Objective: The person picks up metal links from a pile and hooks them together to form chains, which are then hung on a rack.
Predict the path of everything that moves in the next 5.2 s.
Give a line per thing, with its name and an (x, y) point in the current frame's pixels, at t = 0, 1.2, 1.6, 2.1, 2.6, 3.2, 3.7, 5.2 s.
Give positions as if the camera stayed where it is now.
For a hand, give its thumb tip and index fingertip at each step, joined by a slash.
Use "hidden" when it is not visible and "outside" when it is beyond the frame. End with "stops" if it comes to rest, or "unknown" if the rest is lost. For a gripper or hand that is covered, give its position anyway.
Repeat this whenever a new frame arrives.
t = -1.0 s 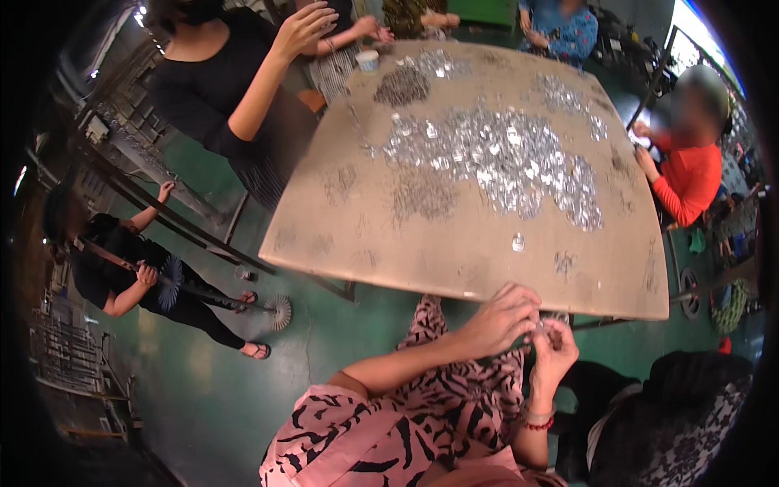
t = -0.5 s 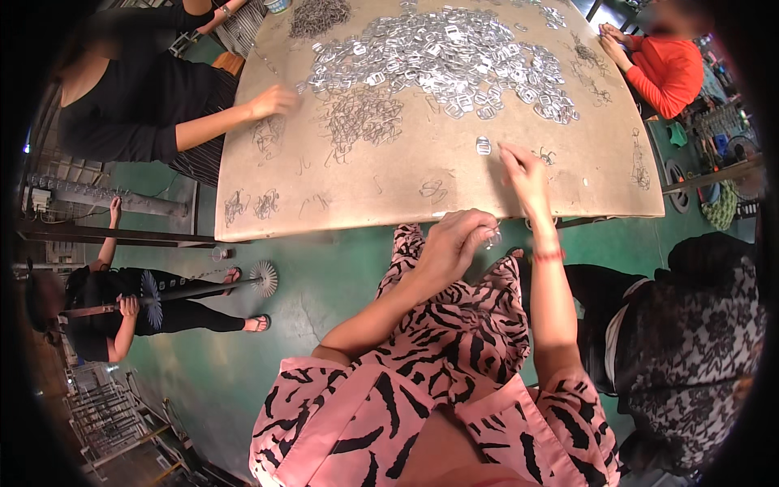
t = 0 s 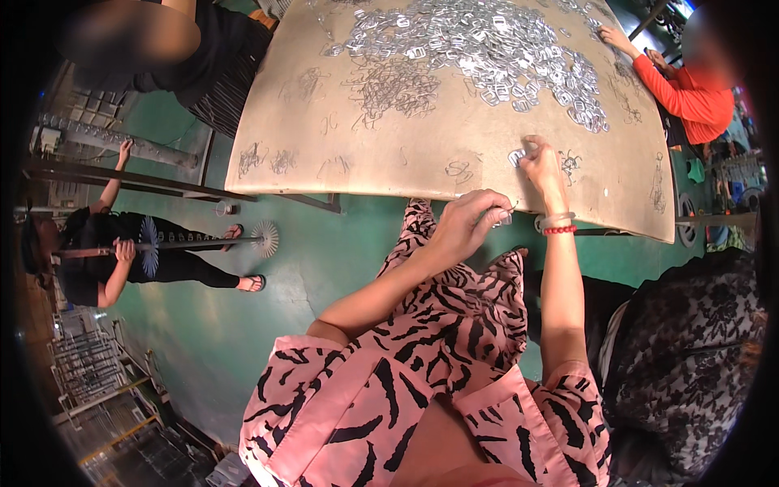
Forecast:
chain of metal links and hooks: (503, 219) (511, 210) (501, 230) (513, 237) (500, 229) (506, 213) (538, 178) (529, 144)
silver metal link: (517, 157) (528, 201) (523, 219) (532, 228) hidden hidden hidden hidden
left hand: (503, 213)/(504, 207) (419, 118)/(413, 115) (446, 122)/(444, 119) (527, 216)/(528, 207) (493, 222)/(496, 219) (505, 198)/(507, 199) (532, 167)/(535, 165) (454, 77)/(438, 78)
right hand: (523, 162)/(522, 150) (541, 216)/(542, 209) (529, 222)/(530, 216) (528, 227)/(532, 218) (470, 90)/(475, 73) (493, 93)/(484, 74) (546, 81)/(544, 71) (549, 153)/(552, 146)

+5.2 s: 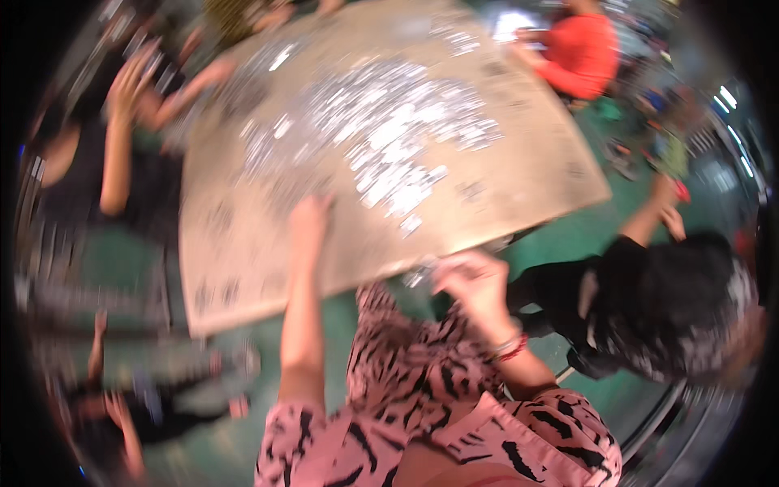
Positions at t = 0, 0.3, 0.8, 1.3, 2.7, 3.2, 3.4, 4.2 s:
chain of metal links and hooks: (416, 278) (416, 281) (419, 283) (433, 279) (425, 268) (410, 282) (413, 285) (423, 301)
silver metal link: (427, 264) (414, 273) (423, 270) (434, 272) hidden hidden hidden hidden
silver metal link: (411, 224) (411, 224) (411, 224) (411, 224) (433, 249) (422, 260) (418, 262) (428, 277)
left hand: (333, 202)/(321, 207) (320, 209)/(313, 212) (346, 205)/(343, 206) (426, 273)/(424, 265) (421, 273)/(415, 265) (325, 211)/(321, 208) (323, 211)/(319, 208) (314, 198)/(310, 204)
right hand: (440, 274)/(440, 267) (425, 277)/(422, 269) (436, 278)/(434, 268) (436, 274)/(437, 266) (438, 254)/(435, 235) (431, 262)/(429, 255) (429, 264)/(427, 255) (440, 280)/(439, 270)

